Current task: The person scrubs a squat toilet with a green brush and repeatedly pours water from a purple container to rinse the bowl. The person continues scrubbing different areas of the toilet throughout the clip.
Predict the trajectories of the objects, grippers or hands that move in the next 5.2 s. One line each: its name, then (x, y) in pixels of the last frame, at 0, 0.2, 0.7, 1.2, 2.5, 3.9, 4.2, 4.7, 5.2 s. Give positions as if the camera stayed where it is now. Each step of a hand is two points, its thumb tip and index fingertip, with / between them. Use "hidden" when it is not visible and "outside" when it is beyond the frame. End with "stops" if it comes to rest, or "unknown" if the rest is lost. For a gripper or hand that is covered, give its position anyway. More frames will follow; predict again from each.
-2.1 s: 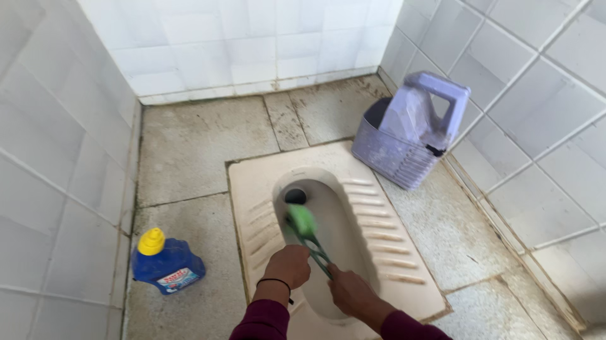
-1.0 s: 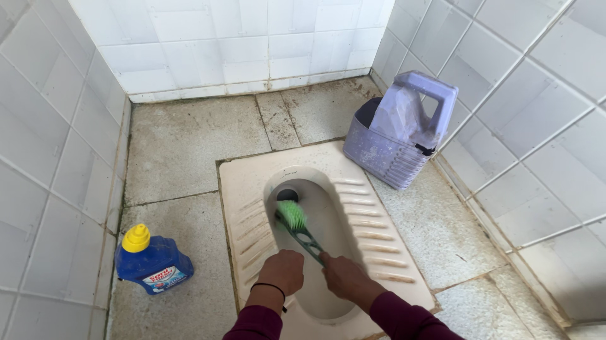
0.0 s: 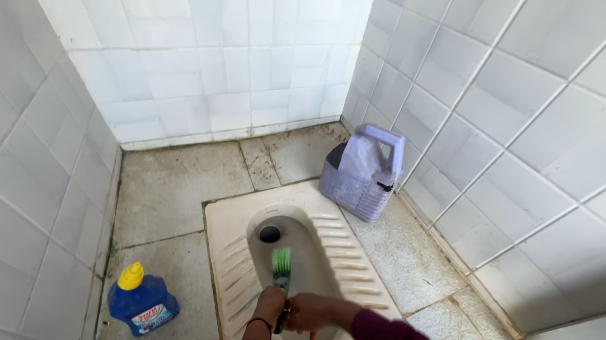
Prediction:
green toilet brush: (281, 280) (282, 263) (296, 227) (312, 229) (311, 232) (322, 225) (323, 220) (320, 223) (322, 228)
purple plastic water container: (362, 174) (362, 174) (362, 174) (362, 174) (355, 174) (386, 211) (388, 210) stops
left hand: (281, 293)/(285, 301) (292, 283)/(291, 282) (299, 254)/(294, 241) (312, 261)/(306, 246) (308, 266)/(302, 250) (312, 255)/(314, 238) (316, 250)/(316, 236) (310, 258)/(312, 241) (313, 269)/(315, 248)
right hand: (285, 323)/(285, 324) (311, 270)/(306, 263) (329, 203)/(327, 197) (341, 193)/(339, 182) (369, 157)/(373, 148) (404, 181)/(403, 176) (406, 184)/(405, 183) (405, 184)/(406, 186) (409, 184)/(413, 189)

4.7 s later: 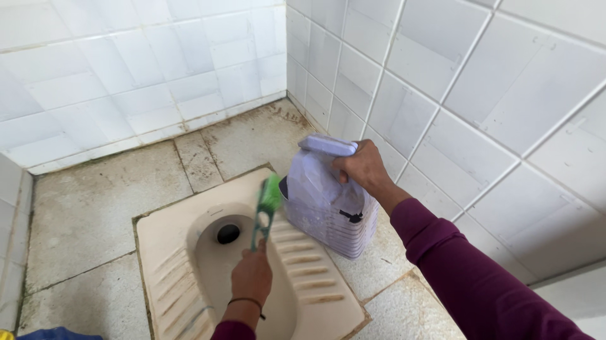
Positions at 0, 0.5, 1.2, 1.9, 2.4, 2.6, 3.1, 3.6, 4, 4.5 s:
green toilet brush: (263, 218) (264, 224) (177, 239) (263, 221) (260, 226) (264, 233) (275, 253) (270, 268) (267, 283) (268, 282)
purple plastic water container: (328, 195) (332, 196) (325, 198) (321, 199) (304, 202) (304, 206) (330, 212) (334, 213) (336, 215) (339, 214)
left hand: (255, 259)/(257, 239) (259, 271)/(261, 247) (190, 272)/(186, 262) (260, 257)/(259, 239) (264, 267)/(259, 250) (270, 270)/(265, 252) (279, 302)/(272, 277) (270, 324)/(265, 294) (264, 334)/(263, 307) (262, 334)/(261, 307)
right hand: (337, 165)/(340, 167) (344, 162)/(349, 168) (341, 167)/(346, 172) (327, 166)/(332, 169) (314, 169)/(321, 164) (317, 173)/(321, 168) (344, 179)/(346, 177) (342, 178)/(349, 184) (341, 179)/(348, 183) (348, 177)/(352, 181)

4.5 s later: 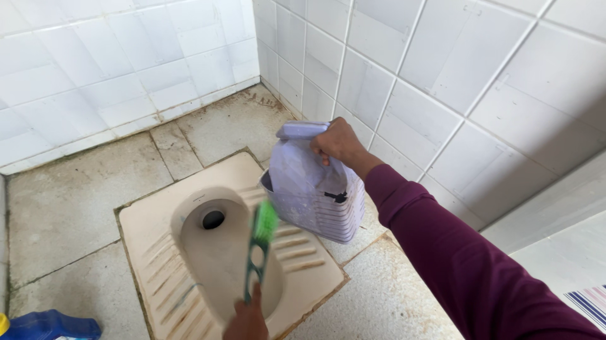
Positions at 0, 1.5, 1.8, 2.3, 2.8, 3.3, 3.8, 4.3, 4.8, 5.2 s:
green toilet brush: (258, 255) (262, 255) (259, 249) (264, 248) (275, 258) (276, 263) (280, 261) (290, 265) stops
purple plastic water container: (314, 184) (312, 196) (313, 196) (315, 202) (327, 207) (327, 208) (334, 212) (352, 218) (356, 212) (349, 210)
left hand: (255, 300)/(253, 277) (268, 299)/(262, 279) (262, 295)/(256, 272) (271, 290)/(263, 270) (284, 299)/(278, 280) (288, 300)/(283, 284) (289, 300)/(285, 280) (302, 309)/(293, 287) (300, 313)/(290, 290) (300, 319)/(289, 294)
right hand: (317, 148)/(322, 151) (313, 162)/(318, 165) (315, 167)/(322, 168) (318, 174)/(322, 173) (332, 177)/(336, 179) (321, 171)/(327, 172) (330, 178)/(339, 179) (345, 183)/(351, 184) (354, 180)/(359, 184) (343, 174)/(349, 179)

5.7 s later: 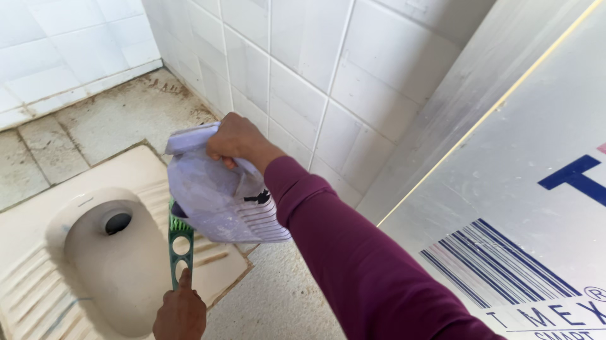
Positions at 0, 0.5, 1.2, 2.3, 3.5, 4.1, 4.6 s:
green toilet brush: (181, 246) (181, 239) (191, 264) (184, 236) (171, 207) (147, 233) (180, 263)
left hand: (194, 294)/(184, 272) (193, 287)/(184, 265) (208, 311)/(196, 287) (187, 278)/(186, 258) (172, 255)/(174, 234) (157, 276)/(150, 257) (195, 319)/(185, 292)
right hand: (214, 154)/(221, 158) (208, 154)/(213, 155) (205, 149)/(209, 151) (201, 156)/(210, 159) (220, 154)/(229, 158) (215, 153)/(224, 158) (215, 152)/(222, 155)

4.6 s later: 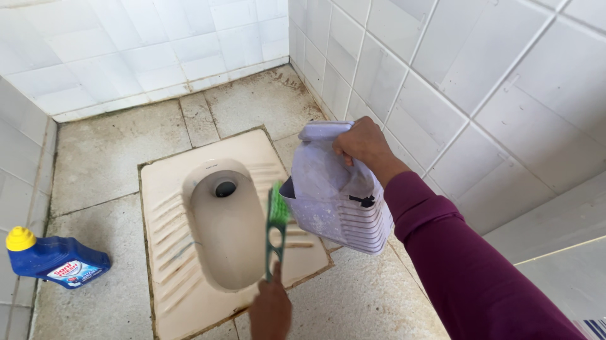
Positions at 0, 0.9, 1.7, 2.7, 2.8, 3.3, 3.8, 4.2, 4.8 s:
green toilet brush: (276, 237) (277, 253) (274, 264) (283, 261) (279, 261) (292, 263) (274, 250) (285, 247) (292, 253)
purple plastic water container: (338, 189) (343, 192) (358, 197) (360, 199) (361, 197) (359, 195) stops
left hand: (278, 291)/(274, 264) (289, 305)/(281, 280) (290, 318)/(282, 292) (290, 311)/(282, 289) (290, 312)/(282, 290) (293, 313)/(286, 288) (287, 304)/(280, 281) (292, 298)/(285, 277) (297, 301)/(290, 281)
right hand: (339, 149)/(345, 153) (354, 149)/(359, 152) (364, 160)/(369, 162) (362, 165)/(370, 170) (362, 162)/(368, 167) (361, 162)/(365, 168) (362, 163)/(367, 169) (358, 161)/(363, 166) (359, 160)/(363, 165)

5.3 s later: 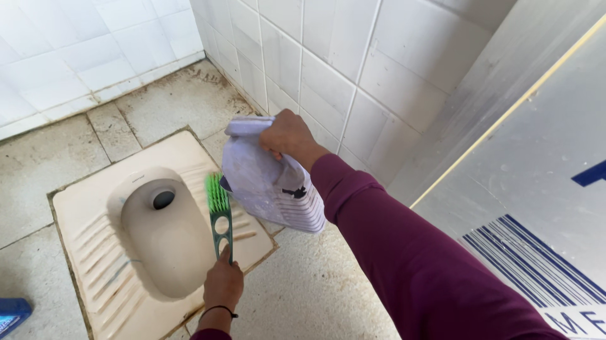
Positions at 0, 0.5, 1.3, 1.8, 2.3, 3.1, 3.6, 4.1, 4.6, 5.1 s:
green toilet brush: (222, 225) (211, 261) (246, 283) (238, 282) (231, 272) (226, 242) (215, 216) (185, 178) (188, 172) (166, 162)
purple plastic water container: (272, 177) (267, 175) (267, 180) (263, 181) (262, 185) (263, 181) (263, 178) (237, 170) (226, 168) (228, 170)
left hand: (236, 265)/(228, 249) (231, 307)/(219, 287) (248, 324)/(238, 300) (248, 337)/(238, 312) (238, 329)/(228, 300) (230, 287)/(225, 264) (216, 259)/(215, 237) (179, 213)/(184, 195) (179, 204)/(183, 189) (172, 184)/(171, 182)
right hand: (269, 144)/(274, 149) (267, 143)/(273, 148) (262, 145)/(266, 150) (258, 148)/(261, 152) (253, 149)/(260, 152) (258, 150)/(262, 152) (260, 136)/(266, 127) (243, 151)/(249, 139) (233, 135)/(258, 126) (236, 136)/(259, 130)

